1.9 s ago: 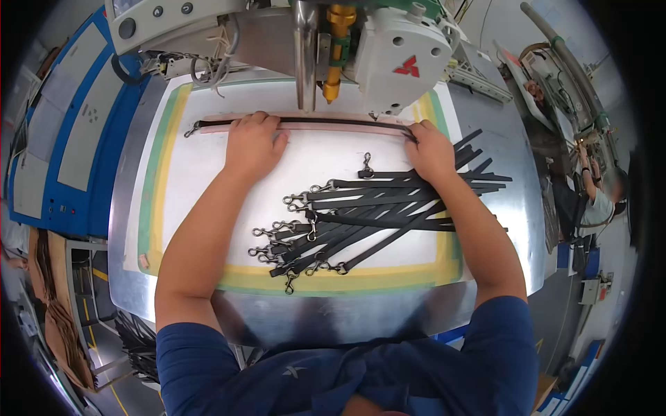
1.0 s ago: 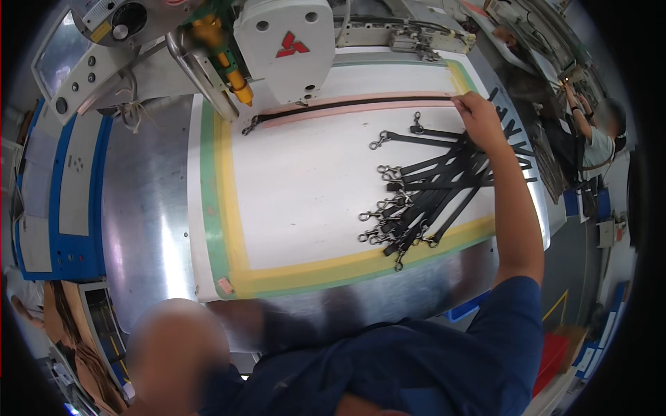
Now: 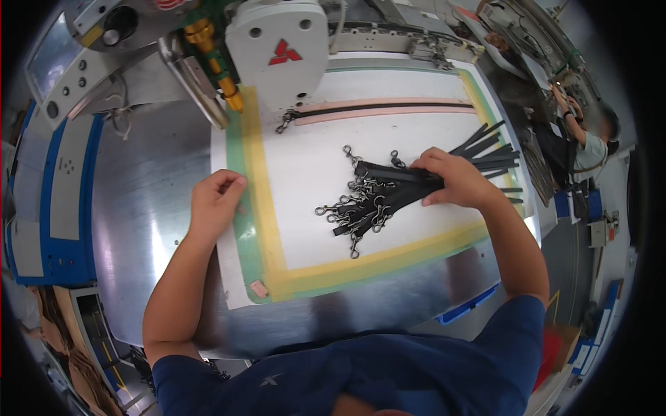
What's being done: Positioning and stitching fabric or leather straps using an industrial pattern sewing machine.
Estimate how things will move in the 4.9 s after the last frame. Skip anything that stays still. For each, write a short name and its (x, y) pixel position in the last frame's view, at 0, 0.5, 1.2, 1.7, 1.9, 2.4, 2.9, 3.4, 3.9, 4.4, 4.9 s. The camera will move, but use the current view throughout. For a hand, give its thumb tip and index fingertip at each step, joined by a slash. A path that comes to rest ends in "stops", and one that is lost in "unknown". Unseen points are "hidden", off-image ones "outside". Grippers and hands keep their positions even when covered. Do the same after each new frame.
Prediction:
black strap with metal snap hook: (383, 106) (368, 109) (375, 106) (369, 108) (372, 110) (370, 112) (366, 114) (366, 116) (372, 117) (377, 117) (382, 117)
bundle of black straps with snap hooks: (416, 185) (394, 196) stops
small black thread snips: hidden hidden (328, 138) (325, 138) (324, 137) (325, 138) (324, 144) (324, 144) (327, 148) (338, 146) (333, 145)
left hand: (242, 181)/(243, 181) (319, 152)/(308, 116) (294, 156)/(288, 122) (297, 156)/(286, 120) (298, 154)/(287, 121) (301, 155)/(288, 124) (300, 157)/(289, 125) (301, 158)/(289, 127) (302, 159)/(288, 128) (300, 160)/(286, 128) (305, 160)/(293, 134)
right hand: (429, 205)/(415, 168) (362, 174)/(351, 147) (328, 136)/(320, 124) (326, 137)/(317, 121) (325, 138)/(315, 122) (324, 139)/(314, 124) (323, 143)/(314, 127) (323, 143)/(314, 129) (327, 147)/(316, 129) (340, 147)/(334, 129) (339, 150)/(333, 133)

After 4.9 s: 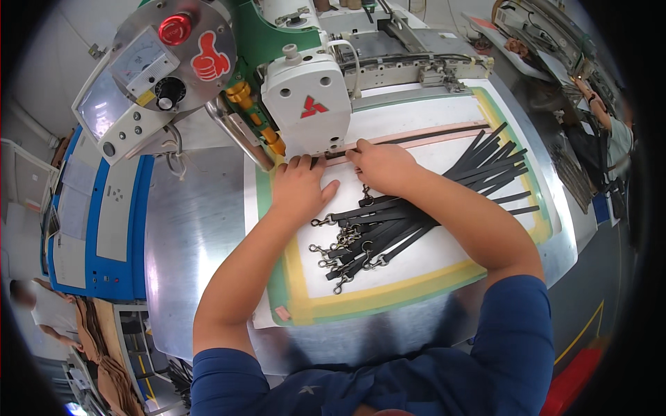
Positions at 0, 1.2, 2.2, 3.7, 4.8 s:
black strap with metal snap hook: (398, 140) (384, 143) (389, 140) (365, 138) (326, 145)
small black thread snips: (358, 171) (410, 155) (430, 147) (449, 142) (454, 139)
left hand: (333, 186)/(321, 163) (365, 173)/(353, 155) (410, 162)/(390, 144) (431, 155)/(412, 133) (239, 151)/(226, 160)
right hand: (363, 174)/(357, 159) (411, 157)/(403, 143) (434, 151)/(422, 137) (453, 140)/(443, 132) (454, 136)/(445, 130)

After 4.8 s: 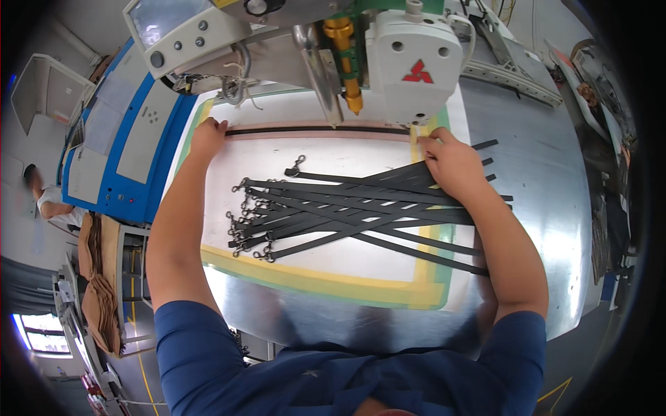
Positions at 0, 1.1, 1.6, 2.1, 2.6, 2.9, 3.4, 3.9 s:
black strap with metal snap hook: (312, 128) (287, 208) (285, 197) (599, 215) hidden hidden hidden hidden
small black thread snips: (430, 157) (389, 146) (386, 159) hidden hidden hidden hidden hidden
left hand: (225, 122)/(217, 127) (185, 251)/(184, 270) (188, 229)/(186, 250) (276, 189)/(274, 192) (280, 179)/(294, 164) (281, 182)/(288, 171) (285, 190)/(291, 180) (285, 187)/(301, 183)
right hand: (430, 153)/(423, 143) (405, 155)/(394, 145) (383, 163)/(384, 153) unknown

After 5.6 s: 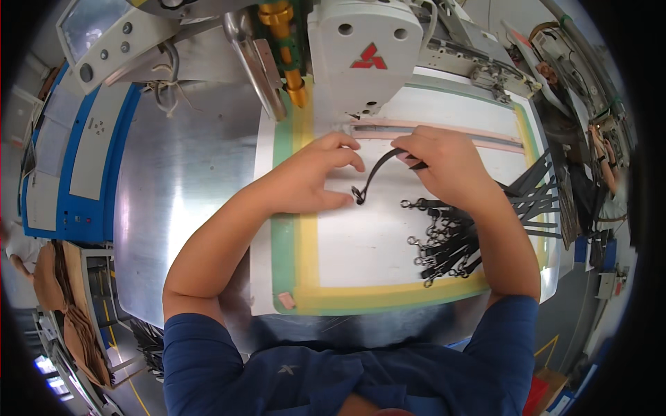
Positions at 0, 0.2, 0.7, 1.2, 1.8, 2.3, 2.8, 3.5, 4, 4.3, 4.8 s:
black strap with metal snap hook: (442, 159) (439, 148) (441, 158) (452, 148) (447, 133) (445, 132) (446, 132) (452, 132) (439, 133) stops
small black thread snips: (417, 164) (430, 157) (388, 178) (392, 171) (394, 139) (386, 143) (385, 145) hidden hidden hidden hidden
left hand: (344, 190)/(359, 160) (362, 198)/(367, 176) (365, 169)/(355, 180) (374, 162)/(369, 128) (345, 144)/(355, 132) (336, 144)/(356, 132) (336, 145)/(357, 133) (342, 149)/(362, 130) (334, 145)/(355, 129) stops
right hand: (409, 160)/(398, 148) (421, 155)/(413, 144) (385, 171)/(377, 157) (399, 166)/(382, 163) (398, 139)/(382, 132) (394, 137)/(377, 133) (395, 139)/(375, 136) (367, 128)/(378, 119) (452, 138)/(467, 130) (501, 145)/(517, 143) (526, 143)/(536, 147)

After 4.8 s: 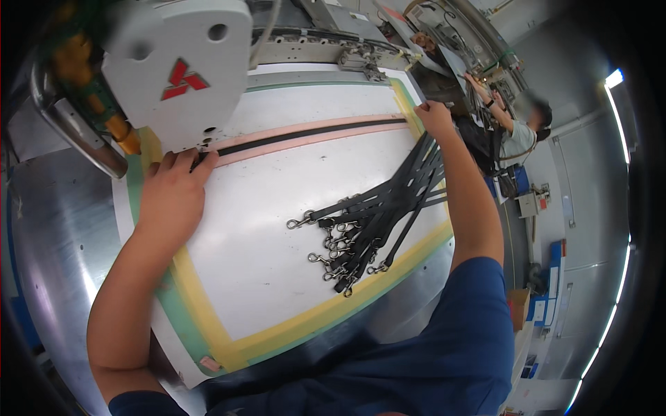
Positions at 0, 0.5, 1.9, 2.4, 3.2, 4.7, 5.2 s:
bundle of black straps with snap hooks: (393, 200) (396, 198) (333, 211) stops
small black thread snips: hidden hidden (242, 167) (240, 174) (239, 175) (240, 174) (266, 163)
left hand: (187, 183)/(207, 156) (191, 181)/(210, 152) (206, 192)/(211, 166) (203, 195)/(208, 170) (202, 191)/(200, 158) (226, 186)/(210, 162) (226, 187)/(213, 158)
right hand: (409, 115)/(422, 116) (411, 150)/(407, 129) (243, 171)/(238, 158) (243, 175)/(239, 161) (241, 178)/(232, 155) (244, 177)/(236, 151) (271, 165)/(257, 146)

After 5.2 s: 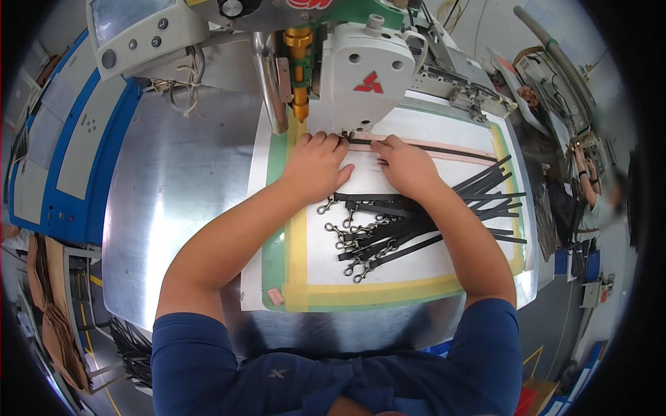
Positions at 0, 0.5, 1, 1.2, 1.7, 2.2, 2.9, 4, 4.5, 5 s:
black strap with metal snap hook: (421, 148) (425, 147) (413, 145) (419, 147) (411, 143) (410, 144) (409, 142) (405, 141) (409, 142) (397, 141)
small black thread snips: (382, 162) (369, 160) (418, 161) (411, 163) (406, 162) (439, 165) hidden hidden hidden hidden
left hand: (348, 169)/(343, 145) (353, 170)/(345, 147) (362, 167)/(345, 143) (366, 165)/(353, 140) (397, 175)/(383, 144) (404, 174)/(381, 149) (425, 180)/(401, 149) (447, 175)/(432, 148) (458, 178)/(446, 150) (457, 180)/(443, 149)
right hand: (385, 165)/(378, 147) (378, 161)/(370, 145) (428, 165)/(420, 150) (424, 164)/(416, 154) (418, 163)/(411, 156) (447, 167)/(439, 154) (470, 168)/(459, 153) (470, 168)/(462, 157) (465, 171)/(458, 160) (465, 165)/(453, 154)

